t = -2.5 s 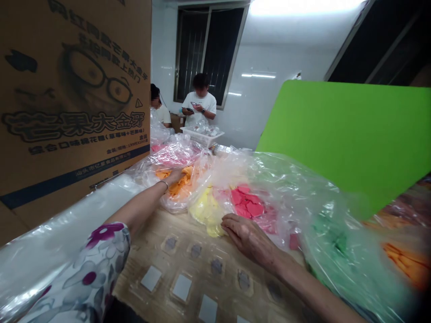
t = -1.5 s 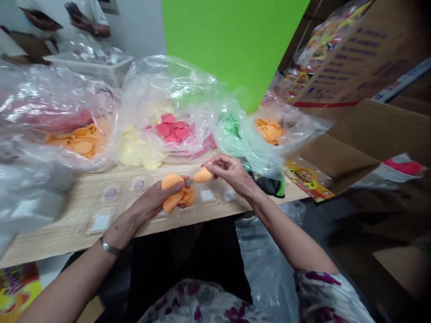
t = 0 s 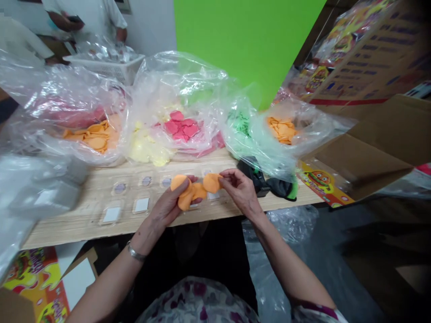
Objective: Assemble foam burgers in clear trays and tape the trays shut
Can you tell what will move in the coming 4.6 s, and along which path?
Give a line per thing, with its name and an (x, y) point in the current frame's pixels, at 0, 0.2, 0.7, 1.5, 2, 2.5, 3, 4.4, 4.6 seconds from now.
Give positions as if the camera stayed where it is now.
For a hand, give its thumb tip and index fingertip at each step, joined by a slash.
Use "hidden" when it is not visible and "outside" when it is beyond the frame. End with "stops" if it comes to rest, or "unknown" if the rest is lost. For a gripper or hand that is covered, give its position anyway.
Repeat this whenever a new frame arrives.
bunch of orange foam discs: (187, 192) (178, 194) (179, 191) (157, 199) (127, 221) (125, 214) hidden hidden hidden
orange foam disc: (211, 182) (214, 193) hidden hidden (214, 193) stops
orange foam disc: hidden hidden (194, 189) (188, 197) stops
orange foam disc: hidden hidden hidden hidden (169, 188) (168, 201) hidden hidden (169, 201)
left hand: (190, 182)/(193, 179) (180, 183)/(184, 180) (181, 181)/(187, 178) (162, 189)/(167, 183) (132, 214)/(132, 198) (128, 210)/(121, 194) (120, 201)/(113, 188) unknown
right hand: (219, 179)/(219, 177) (219, 187)/(219, 183) (195, 185)/(197, 189) (175, 186)/(176, 181) (166, 190)/(166, 191) (166, 210)/(158, 211) (126, 207)/(135, 203) (145, 201)/(143, 206) (155, 199)/(154, 205)

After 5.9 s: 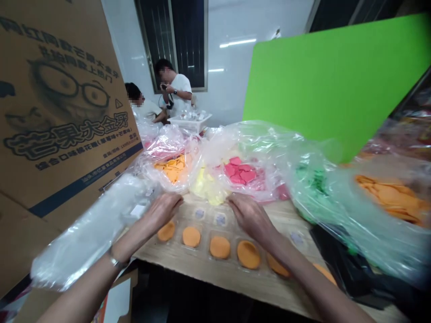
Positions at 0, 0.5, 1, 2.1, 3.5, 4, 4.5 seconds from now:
right hand: (230, 203)/(224, 202) (230, 172)/(227, 171) (235, 166)/(233, 166) (239, 167)/(235, 166) (212, 181)/(215, 186) (212, 182)/(215, 187) (214, 184)/(215, 186)

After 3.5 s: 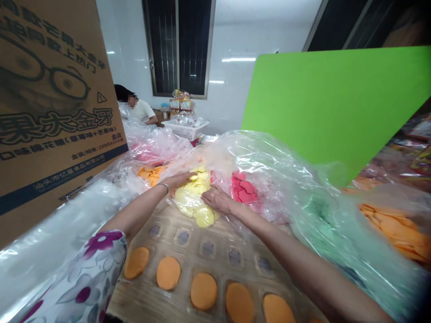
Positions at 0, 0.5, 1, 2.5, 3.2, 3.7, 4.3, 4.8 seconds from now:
bunch of yellow foam slices: hidden hidden hidden (248, 258) (239, 259) (257, 289) (229, 284) (227, 280)
right hand: (202, 197)/(205, 202) (201, 199)/(205, 204) (204, 201)/(204, 203) (280, 263)/(271, 245) outside/(336, 308) (314, 308)/(304, 290) (296, 301)/(292, 294) (258, 298)/(260, 298)

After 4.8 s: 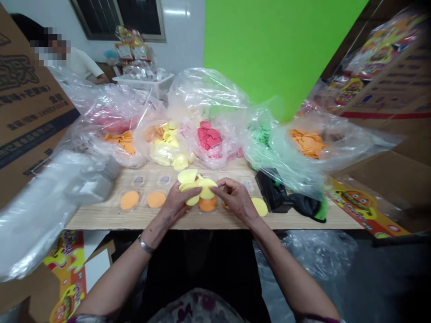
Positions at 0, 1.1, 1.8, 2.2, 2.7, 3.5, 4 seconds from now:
bunch of yellow foam slices: (193, 186) (147, 204) (145, 197) (110, 207) (117, 201) (100, 203) (142, 139)
yellow foam slice: (207, 188) hidden (206, 202) stops
yellow foam slice: hidden (184, 188) hidden hidden (183, 202) stops
left hand: (202, 189)/(198, 178) (153, 201)/(152, 191) (129, 191)/(136, 184) (95, 204)/(105, 198) (98, 202)/(109, 190) (86, 205)/(89, 195) (143, 140)/(140, 128)
right hand: (211, 187)/(215, 190) (184, 192)/(185, 194) (153, 196)/(157, 197) (151, 194)/(155, 192) (118, 201)/(123, 197) (109, 193)/(122, 195) (163, 143)/(164, 146)

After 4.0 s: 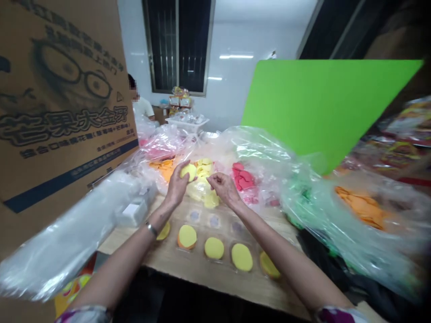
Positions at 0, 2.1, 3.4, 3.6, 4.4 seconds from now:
bunch of red foam slices: hidden (239, 179) (237, 178) (239, 178) (246, 185)
left hand: (189, 173)/(189, 163) (233, 193)/(230, 187) (229, 170)/(234, 174) (226, 166)/(240, 173) (238, 181)/(242, 178)
right hand: (206, 179)/(204, 182) (246, 172)/(246, 171) (243, 176)/(243, 174) (244, 172)/(241, 171) (246, 194)/(247, 179)

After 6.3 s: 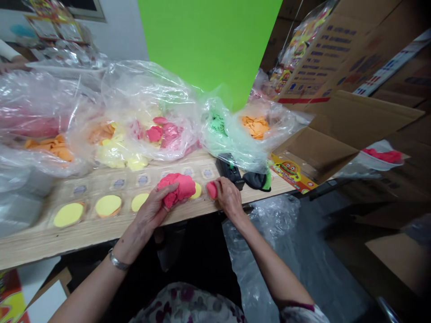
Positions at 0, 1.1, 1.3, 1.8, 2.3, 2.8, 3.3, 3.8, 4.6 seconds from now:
bunch of red foam slices: (176, 189) (169, 187) (161, 189) (155, 189) (149, 194) (150, 194) (162, 194) (146, 188) (134, 191)
red foam slice: (212, 189) hidden hidden hidden (222, 189) stops
red foam slice: hidden hidden (174, 181) (192, 177) (186, 191) (187, 186) (183, 192) stops
left hand: (177, 185)/(175, 179) (169, 182)/(171, 174) (162, 182)/(165, 175) (158, 182)/(161, 178) (152, 186)/(154, 182) (154, 187)/(155, 184) (148, 181)/(165, 179) (129, 180)/(147, 173) (124, 184)/(132, 180)
right hand: (217, 182)/(215, 183) (184, 177)/(185, 178) (182, 175)/(182, 173) (191, 178)/(188, 173) (187, 199)/(185, 187) (191, 192)/(187, 190) (176, 183)/(176, 177) (152, 197)/(154, 186) (144, 200)/(127, 199)

